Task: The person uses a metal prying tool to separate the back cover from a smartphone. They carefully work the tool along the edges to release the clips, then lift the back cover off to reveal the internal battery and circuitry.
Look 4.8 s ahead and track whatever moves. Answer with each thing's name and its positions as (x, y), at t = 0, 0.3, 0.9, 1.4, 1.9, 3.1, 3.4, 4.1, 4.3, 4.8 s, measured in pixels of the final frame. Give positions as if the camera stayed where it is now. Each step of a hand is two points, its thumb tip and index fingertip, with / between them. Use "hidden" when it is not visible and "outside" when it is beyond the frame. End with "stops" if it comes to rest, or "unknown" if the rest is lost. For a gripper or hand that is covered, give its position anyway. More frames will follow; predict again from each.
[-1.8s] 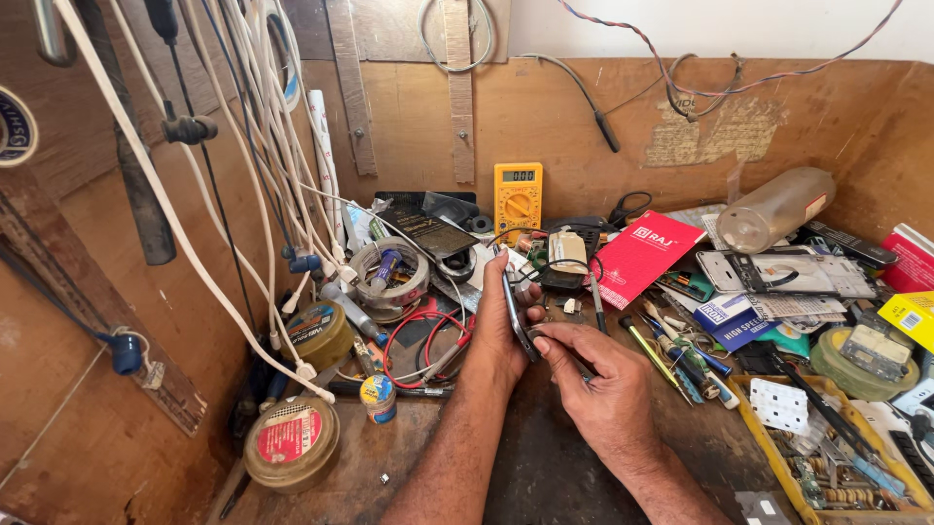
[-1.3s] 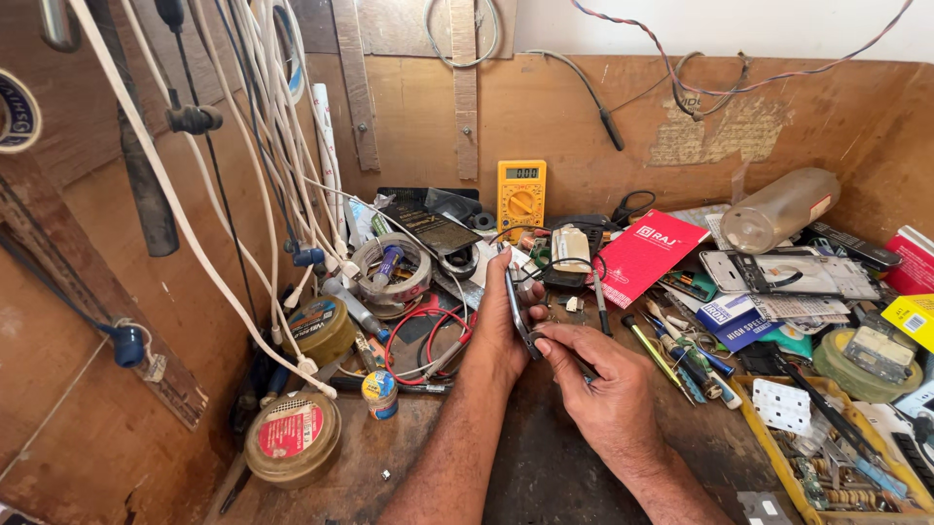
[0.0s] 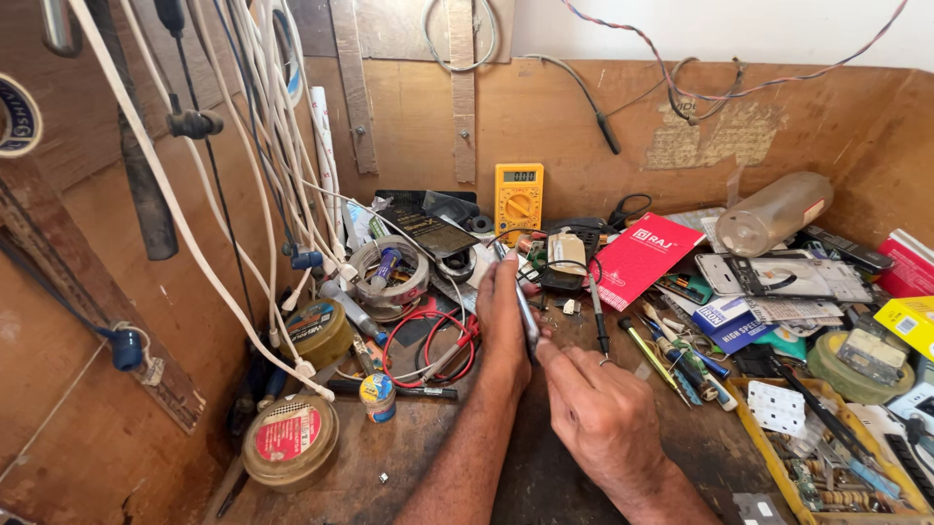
silver phone back cover: (527, 309) (535, 315) (515, 320) (519, 321) (506, 320) (516, 320) stops
metal prying blade tool: (555, 350) (606, 344) (580, 373) (581, 375) (580, 377) (571, 364) (541, 356) (589, 373) (581, 370) (575, 369)
left hand: (512, 258)/(510, 264) (518, 262)/(522, 267) (493, 254)/(523, 276) (502, 255)/(524, 272) (492, 254)/(527, 284) (510, 257)/(526, 278) (500, 257)/(520, 276) (484, 252)/(504, 263) (478, 250)/(505, 251) (478, 250)/(505, 249)
right hand: (547, 367)/(543, 349) (592, 342)/(590, 330) (550, 366)/(549, 350) (549, 366)/(548, 351) (548, 363)/(546, 347) (537, 353)/(534, 346) (537, 362)/(539, 348) (556, 360)/(557, 347) (550, 360)/(546, 350) (541, 362)/(539, 353)

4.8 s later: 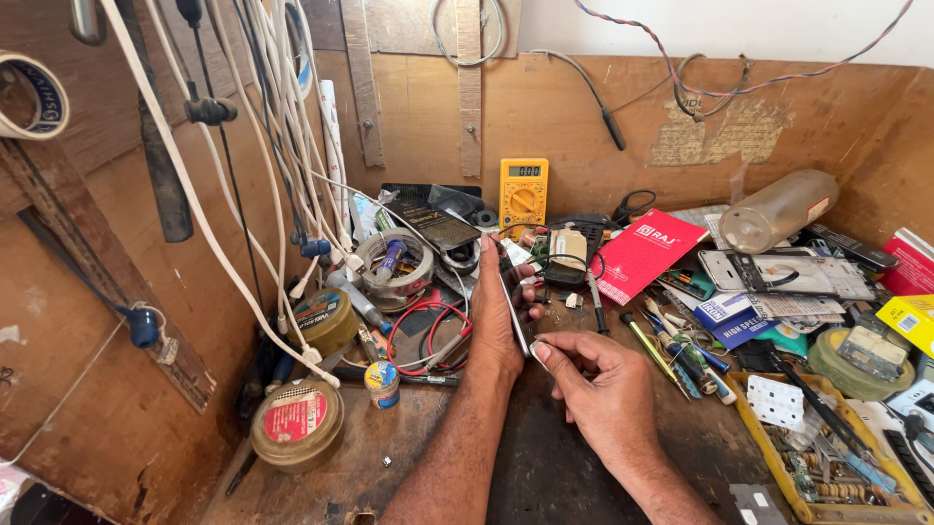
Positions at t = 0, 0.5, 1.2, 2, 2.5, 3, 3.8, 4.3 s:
metal prying blade tool: (575, 360) (581, 354) (567, 360) (562, 359) (569, 369) (549, 356) (577, 366) (574, 366)
left hand: (481, 241)/(508, 242) (479, 245)/(517, 259) (500, 251)/(536, 274) (514, 251)/(537, 272) (516, 248)/(535, 250) (499, 252)/(491, 240) (481, 245)/(506, 246) (483, 244)/(515, 253)

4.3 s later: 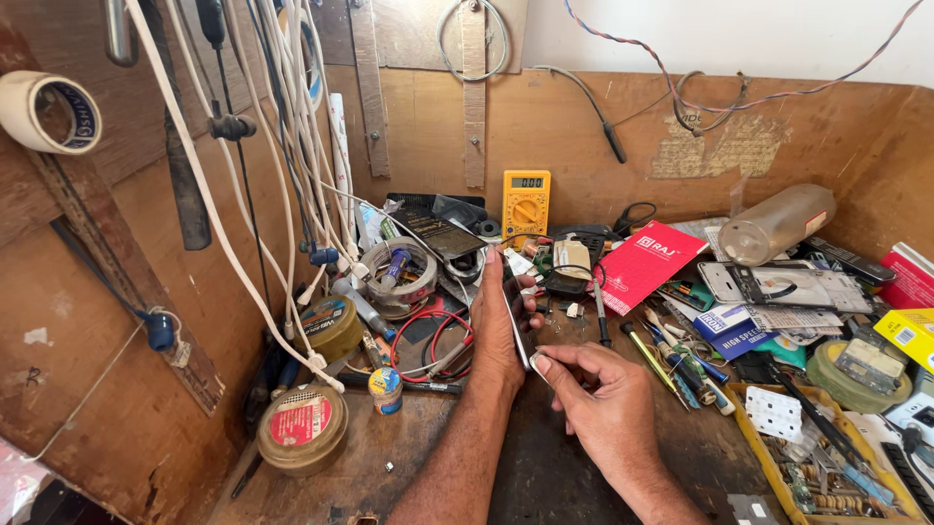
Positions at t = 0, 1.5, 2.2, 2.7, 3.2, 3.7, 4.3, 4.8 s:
metal prying blade tool: (574, 373) (567, 381) (558, 378) (543, 374) (536, 362) (554, 366) (540, 345) (558, 352)
right hand: (542, 365)/(541, 354) (538, 366)/(542, 354) (538, 366)/(540, 363) (527, 353)/(526, 359) (532, 366)/(528, 360) (527, 338)/(526, 341) (525, 336)/(524, 331) (535, 327)/(536, 331)

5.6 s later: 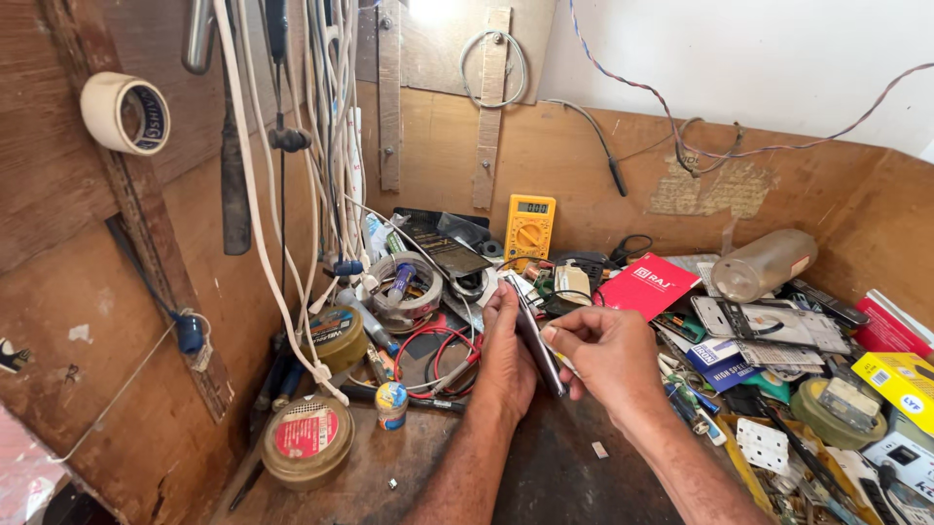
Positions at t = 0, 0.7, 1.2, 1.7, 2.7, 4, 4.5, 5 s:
smartphone body with black screen: (536, 343) (534, 337) (528, 331) (533, 340) (553, 334) (590, 344) (560, 367) (565, 366)
silver phone back cover: (539, 343) (537, 337) (529, 331) (536, 340) (556, 335) (593, 344) (576, 367) (582, 365)
metal prying blade tool: (565, 360) (564, 355) (563, 346) (561, 337) (669, 366) (699, 404) stops
left hand: (501, 283)/(513, 277) (495, 281)/(522, 287) (501, 283)/(525, 281) (498, 283)/(518, 280) (520, 288)/(540, 289) (585, 324)/(579, 298) (581, 342)/(548, 307) (590, 343)/(568, 324)
right hand: (549, 330)/(549, 333) (542, 326)/(543, 330) (535, 330)/(538, 327) (544, 324)/(548, 320) (662, 349)/(666, 346) (616, 402)/(614, 372) (612, 411)/(602, 386) (604, 407)/(597, 382)

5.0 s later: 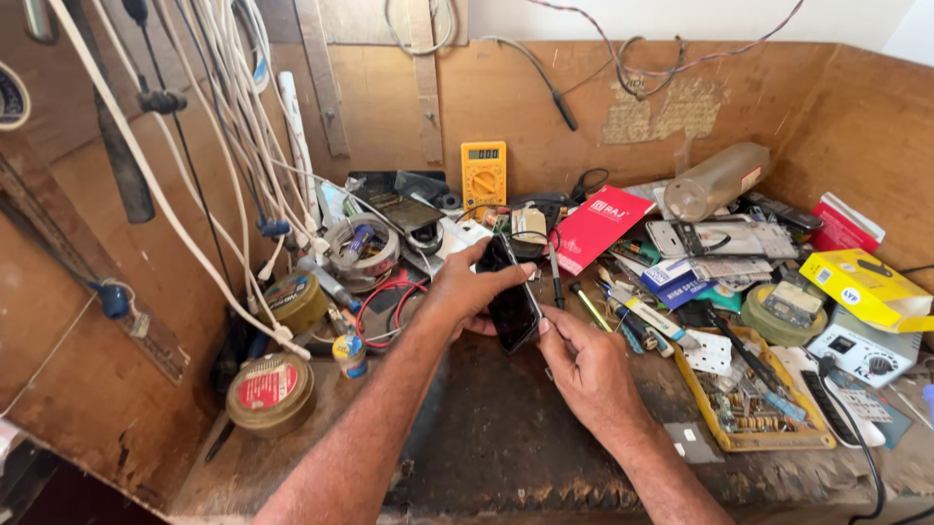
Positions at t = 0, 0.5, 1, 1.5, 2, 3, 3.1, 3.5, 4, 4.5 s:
smartphone body with black screen: (509, 295) (517, 293) (517, 296) (515, 286) (509, 299) (493, 300) (491, 300) (479, 287) stops
left hand: (530, 270)/(515, 256) (545, 291)/(513, 249) (538, 294)/(509, 252) (537, 287)/(514, 237) (524, 292)/(508, 251) (516, 293)/(503, 252) (512, 285)/(494, 242) (494, 273)/(482, 242) (489, 273)/(482, 244) (484, 273)/(489, 249)
right hand: (544, 326)/(538, 305) (546, 326)/(544, 309) (548, 325)/(543, 310) (556, 290)/(508, 301) (548, 296)/(506, 295) (553, 299)/(506, 309) (555, 299)/(506, 309) (555, 300)/(501, 308) (565, 302)/(510, 306) (574, 299)/(520, 297)

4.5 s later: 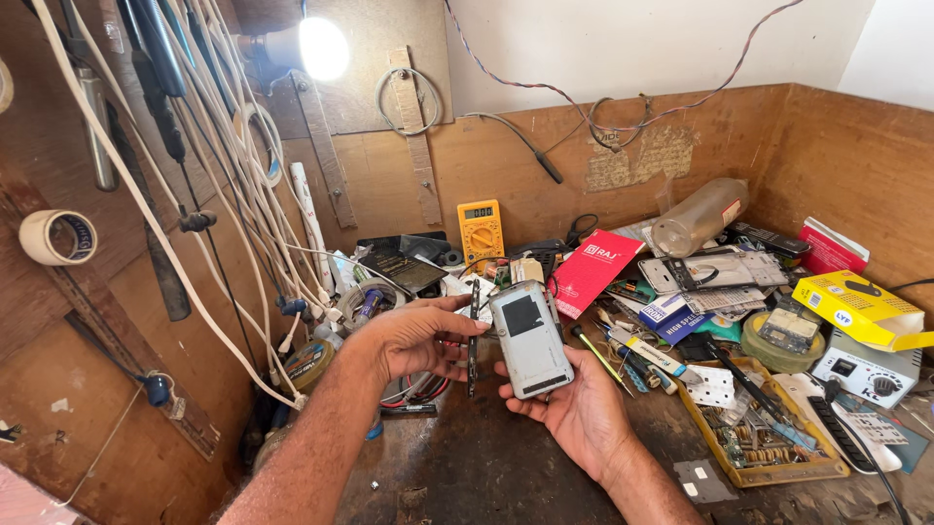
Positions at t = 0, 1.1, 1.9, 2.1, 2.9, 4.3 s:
smartphone body with black screen: (473, 338) (464, 355) (459, 357) (460, 360) (468, 357) (455, 347)
silver phone back cover: (530, 341) (531, 340) (529, 340) (530, 343) (540, 337) (522, 361)
left hand: (479, 327)/(485, 302) (450, 336)/(463, 316) (438, 327)/(468, 323) (441, 326)/(477, 329) (445, 332)/(473, 319) (426, 328)/(452, 310)
right hand: (565, 343)/(517, 346) (568, 344)/(519, 342) (568, 342)/(517, 342) (569, 342)/(516, 343) (585, 339)/(534, 341) (557, 359)/(556, 356)

